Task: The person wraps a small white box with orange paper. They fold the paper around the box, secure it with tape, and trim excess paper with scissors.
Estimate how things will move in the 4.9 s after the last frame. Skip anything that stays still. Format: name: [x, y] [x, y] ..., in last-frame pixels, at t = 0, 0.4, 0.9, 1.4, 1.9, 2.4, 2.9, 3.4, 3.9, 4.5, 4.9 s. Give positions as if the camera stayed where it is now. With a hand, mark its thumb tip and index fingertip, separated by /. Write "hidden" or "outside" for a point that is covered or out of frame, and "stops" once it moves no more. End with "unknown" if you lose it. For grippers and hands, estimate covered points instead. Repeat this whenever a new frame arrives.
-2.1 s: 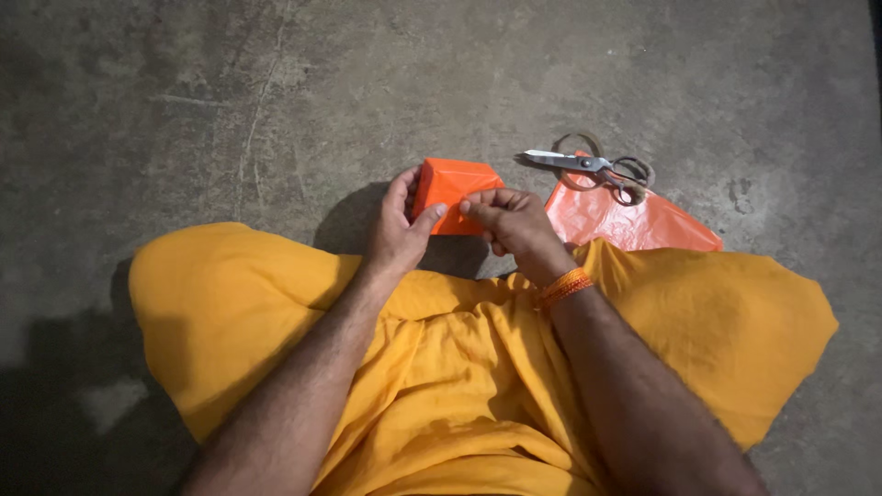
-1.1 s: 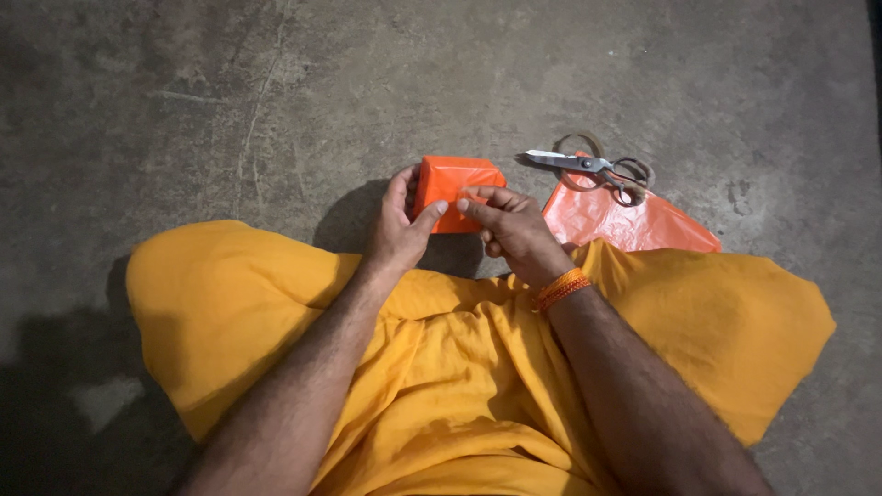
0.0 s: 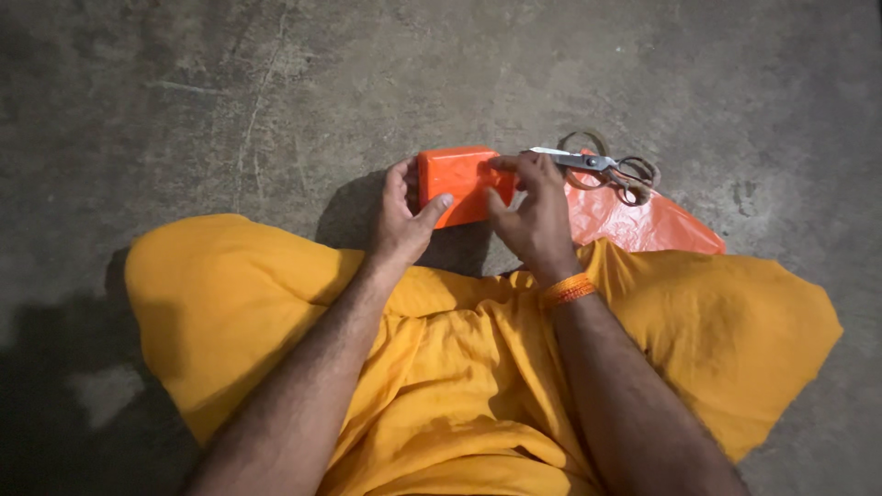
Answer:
small box wrapped in orange paper: [463, 186] [456, 197] [448, 207] [448, 209] [451, 207] [453, 209] [453, 207] [461, 204] [451, 192] [463, 203] [464, 205]
left hand: [448, 198]/[422, 160] [446, 196]/[434, 166] [442, 188]/[433, 186] [432, 182]/[428, 196] [433, 184]/[427, 198] [432, 184]/[429, 196] [433, 184]/[427, 195] [449, 213]/[437, 179] [445, 201]/[428, 167] [456, 225]/[450, 168] [460, 227]/[453, 170]
right hand: [493, 195]/[495, 168] [476, 195]/[477, 184] [466, 205]/[465, 195] [479, 201]/[476, 194] [603, 154]/[606, 154] [586, 153]/[587, 150] [576, 160]/[582, 147] [570, 148]/[595, 113] [469, 204]/[486, 187] [474, 194]/[470, 206] [471, 199]/[467, 209]

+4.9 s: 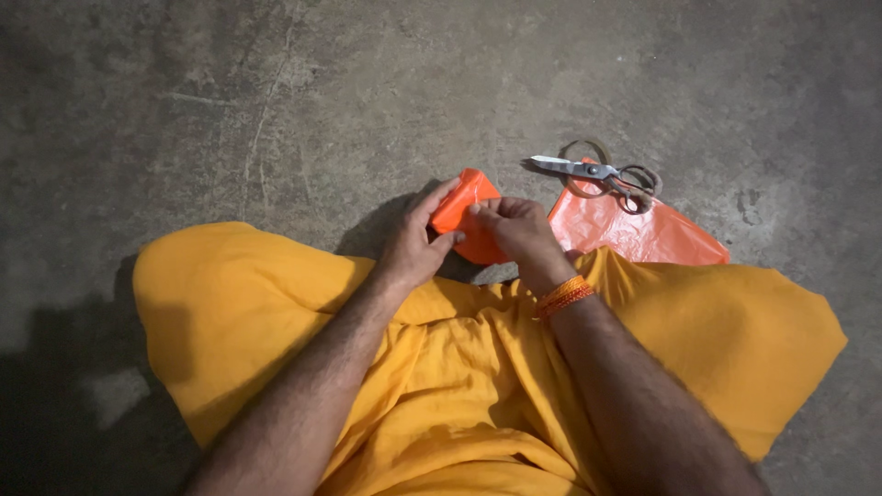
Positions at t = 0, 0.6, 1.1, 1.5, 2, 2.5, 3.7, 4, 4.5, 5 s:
left hand: [461, 236]/[455, 179] [463, 236]/[457, 179] [460, 230]/[458, 179] [451, 229]/[464, 184] [447, 227]/[460, 186] [446, 229]/[455, 189] [445, 229]/[455, 188] [444, 229]/[454, 187] [445, 219]/[418, 156] [454, 221]/[448, 178]
right hand: [473, 208]/[469, 218] [475, 207]/[470, 209] [478, 198]/[477, 196] [478, 195]/[473, 193] [476, 197]/[472, 196] [525, 181]/[528, 181] [607, 168]/[605, 162] [602, 169]/[611, 145] [531, 179]/[537, 154] [484, 222]/[500, 203]

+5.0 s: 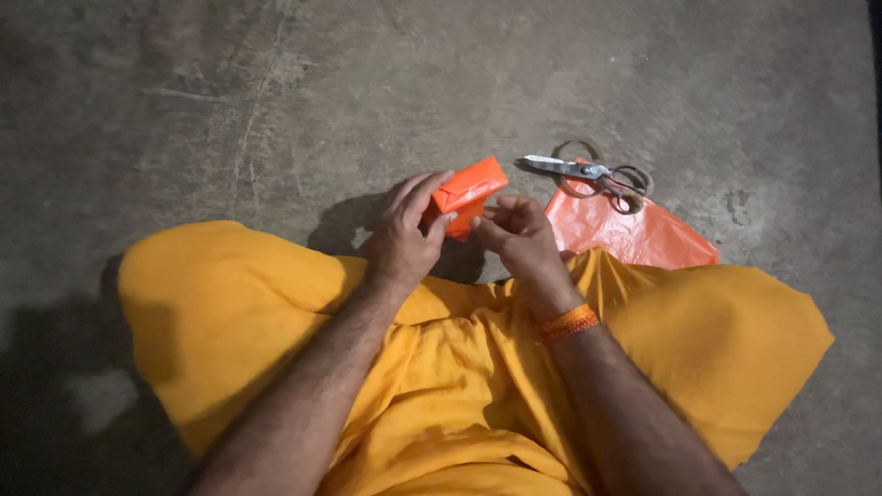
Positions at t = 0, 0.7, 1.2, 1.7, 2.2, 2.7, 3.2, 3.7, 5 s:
left hand: [451, 216]/[445, 173] [441, 217]/[456, 176] [426, 195]/[426, 187] [429, 200]/[429, 206] [430, 198]/[431, 206] [433, 196]/[435, 201] [439, 199]/[444, 211] [409, 189]/[429, 215] [440, 202]/[447, 219]
right hand: [481, 218]/[497, 199] [491, 214]/[498, 173] [468, 229]/[486, 198] [467, 237]/[475, 202] [461, 237]/[475, 208] [461, 235]/[475, 204] [464, 238]/[477, 203] [462, 233]/[479, 203] [460, 228]/[466, 213]

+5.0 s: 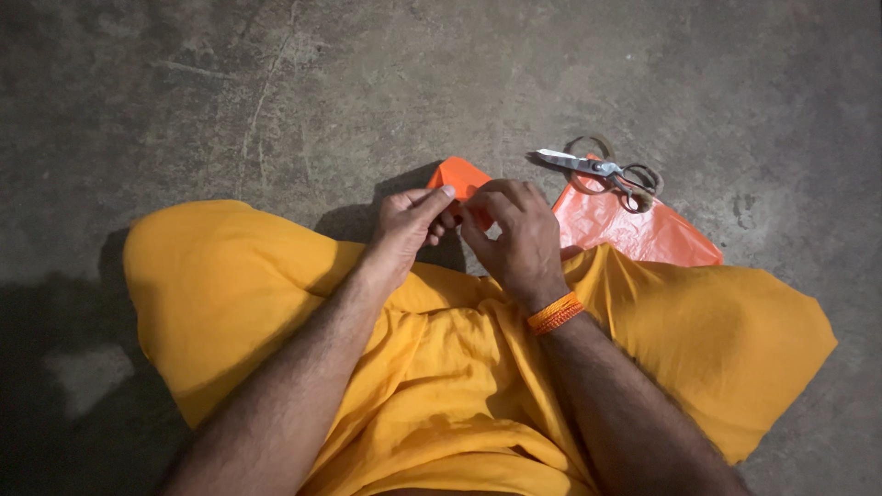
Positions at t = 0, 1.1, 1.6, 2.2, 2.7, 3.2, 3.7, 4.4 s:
left hand: [448, 193]/[454, 210] [448, 191]/[453, 202] [448, 190]/[451, 208] [448, 188]/[452, 207] [448, 188]/[452, 202] [449, 187]/[453, 203] [447, 189]/[454, 201] [463, 210]/[447, 158]
right hand: [467, 219]/[474, 204] [474, 202]/[481, 203] [633, 151]/[637, 147] [640, 167]/[644, 162] [629, 167]/[634, 161] [627, 171]/[627, 163] [632, 148]/[636, 129] [497, 187]/[494, 190]

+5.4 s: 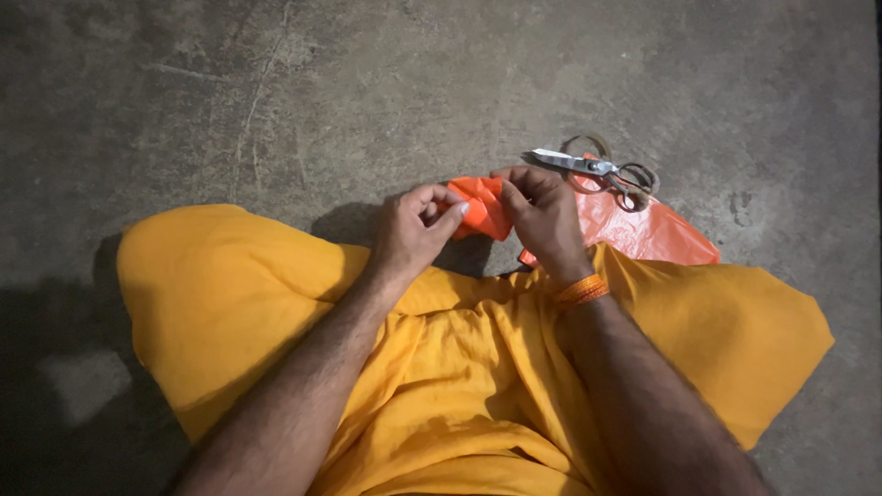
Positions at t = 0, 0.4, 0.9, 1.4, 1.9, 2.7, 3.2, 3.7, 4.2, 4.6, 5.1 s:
small box wrapped in orange paper: [477, 207] [468, 229] [461, 238] [462, 219] [464, 214] [466, 218] [465, 214] [462, 202] stops
right hand: [504, 181]/[492, 184] [485, 189]/[479, 201] [468, 211]/[473, 224] [490, 192]/[502, 180] [469, 229]/[488, 220] [466, 235]/[472, 235] [462, 240]/[470, 231] [482, 213]/[479, 218] [491, 218]/[493, 197] [492, 225]/[492, 209] [491, 218]/[493, 209]

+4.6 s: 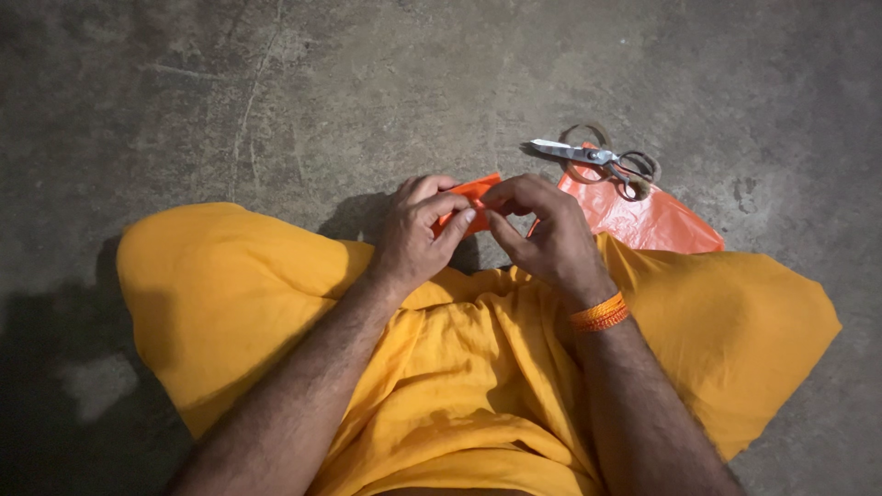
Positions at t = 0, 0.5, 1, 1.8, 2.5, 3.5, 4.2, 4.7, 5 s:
small box wrapped in orange paper: [464, 201] [465, 199] [461, 193] [459, 195] [461, 192] [460, 192] [466, 200] [477, 215] [478, 221]
left hand: [470, 214]/[465, 205] [468, 209]/[464, 201] [456, 198]/[460, 196] [447, 192]/[446, 193] [449, 188]/[444, 191] [449, 189]/[445, 190] [446, 204]/[458, 201] [462, 217]/[448, 206] [462, 206]/[451, 204]
right hand: [491, 219]/[491, 203] [490, 212]/[492, 203] [495, 204]/[496, 200] [668, 153]/[665, 154] [638, 163]/[645, 161] [633, 166]/[639, 161] [497, 201]/[497, 175] [497, 192]/[495, 190] [480, 211]/[497, 182]

